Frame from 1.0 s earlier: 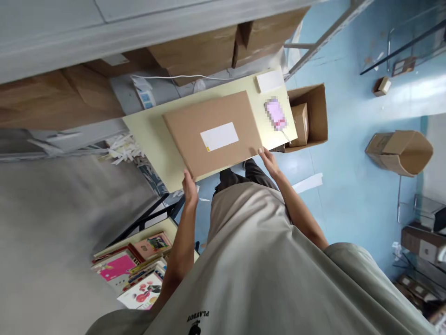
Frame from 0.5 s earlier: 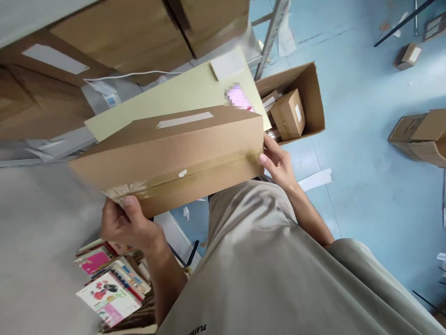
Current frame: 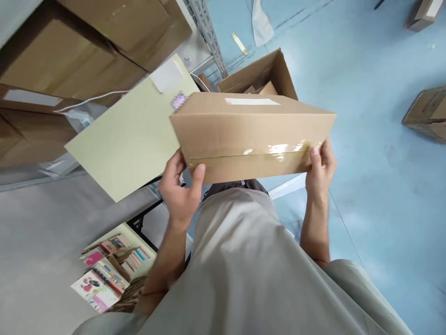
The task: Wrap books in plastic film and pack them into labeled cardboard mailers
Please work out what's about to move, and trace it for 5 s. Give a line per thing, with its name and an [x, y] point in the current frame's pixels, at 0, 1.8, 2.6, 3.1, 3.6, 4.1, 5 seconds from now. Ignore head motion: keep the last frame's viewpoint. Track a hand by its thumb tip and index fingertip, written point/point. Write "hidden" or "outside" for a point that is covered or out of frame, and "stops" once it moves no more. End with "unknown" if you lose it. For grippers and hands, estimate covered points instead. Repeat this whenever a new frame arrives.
flat sealed cardboard mailer with white label: [251, 138] hidden [290, 67] [290, 67] hidden hidden hidden
taped cardboard box with white label: [268, 89] [268, 89] [263, 86] [342, 2] [300, 53] [305, 60] [305, 60]
left hand: [204, 164]/[186, 146] [308, 84]/[306, 85] [261, 91]/[257, 95] [326, 38]/[317, 38] [294, 82]/[290, 78] [288, 134]/[285, 134] [112, 263]/[122, 254]

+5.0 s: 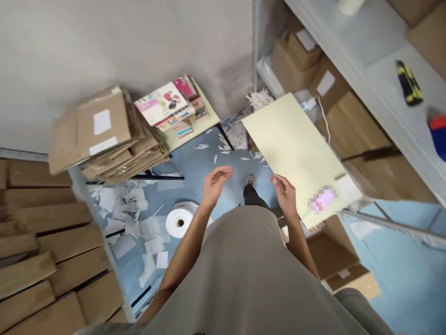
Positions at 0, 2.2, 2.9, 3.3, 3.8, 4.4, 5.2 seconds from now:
pink and grey book with yellow title: [184, 88] [139, 54] [190, 63] [256, 86] [303, 91] [321, 95] [315, 91]
left hand: [231, 173]/[229, 171] [142, 69]/[138, 74] [201, 41]/[210, 45] [242, 87]/[248, 103] [282, 104]/[276, 115] [293, 131]/[295, 123] [296, 113]/[293, 116]
right hand: [273, 179]/[269, 176] [174, 76]/[183, 81] [207, 88]/[222, 96] [268, 112]/[268, 126] [305, 118]/[298, 128] [306, 113]/[305, 121] [310, 118]/[312, 121]

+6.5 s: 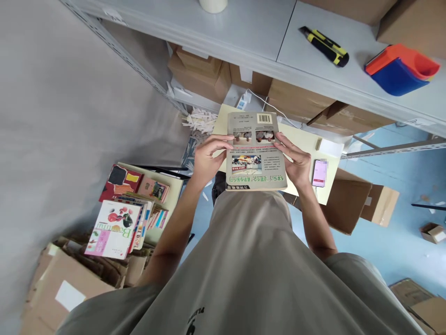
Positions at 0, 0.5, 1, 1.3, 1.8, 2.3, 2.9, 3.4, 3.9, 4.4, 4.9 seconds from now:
pink and grey book with yellow title: [254, 151] [250, 152] [244, 147] [242, 154] [266, 139] [240, 154] [226, 129] stops
left hand: [233, 150]/[231, 149] [228, 152]/[227, 150] [227, 142]/[229, 150] [221, 141]/[227, 142] [265, 168]/[276, 153] [231, 159]/[229, 154] [212, 164]/[214, 160] [197, 165]/[198, 162] [196, 166]/[196, 164] [187, 162]/[188, 163] [175, 160]/[177, 158]
right hand: [275, 154]/[272, 142] [277, 151]/[270, 142] [263, 150]/[263, 159] [270, 145]/[262, 152] [244, 148]/[245, 155] [248, 158]/[251, 157] [237, 150]/[242, 152] [217, 153]/[216, 155] [218, 152]/[215, 154] [203, 147]/[207, 148] [184, 143]/[190, 144]

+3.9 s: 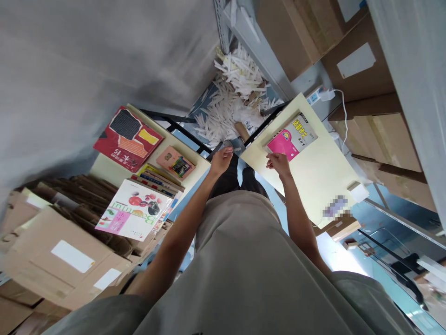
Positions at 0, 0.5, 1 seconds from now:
left hand: [233, 153]/[233, 150] [224, 145]/[224, 145] [215, 140]/[217, 139]
right hand: [268, 155]/[266, 158] [255, 142]/[259, 145] [238, 130]/[243, 132]

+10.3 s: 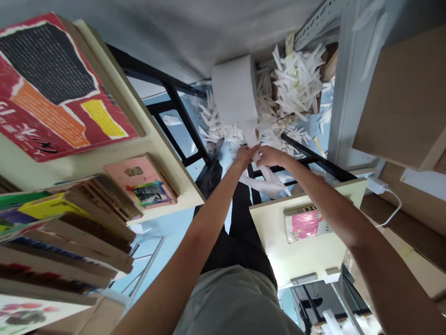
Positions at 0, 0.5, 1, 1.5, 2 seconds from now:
roll of white wrapping film: [235, 91] [235, 90] [244, 94] [261, 117] [297, 252]
left hand: [260, 144]/[256, 149] [260, 156]/[264, 165] [270, 194]/[278, 188] [256, 218]/[256, 204] outside
right hand: [253, 167]/[254, 160] [268, 142]/[264, 140] [255, 152]/[259, 150] [282, 170]/[269, 157] [309, 257]/[291, 205]

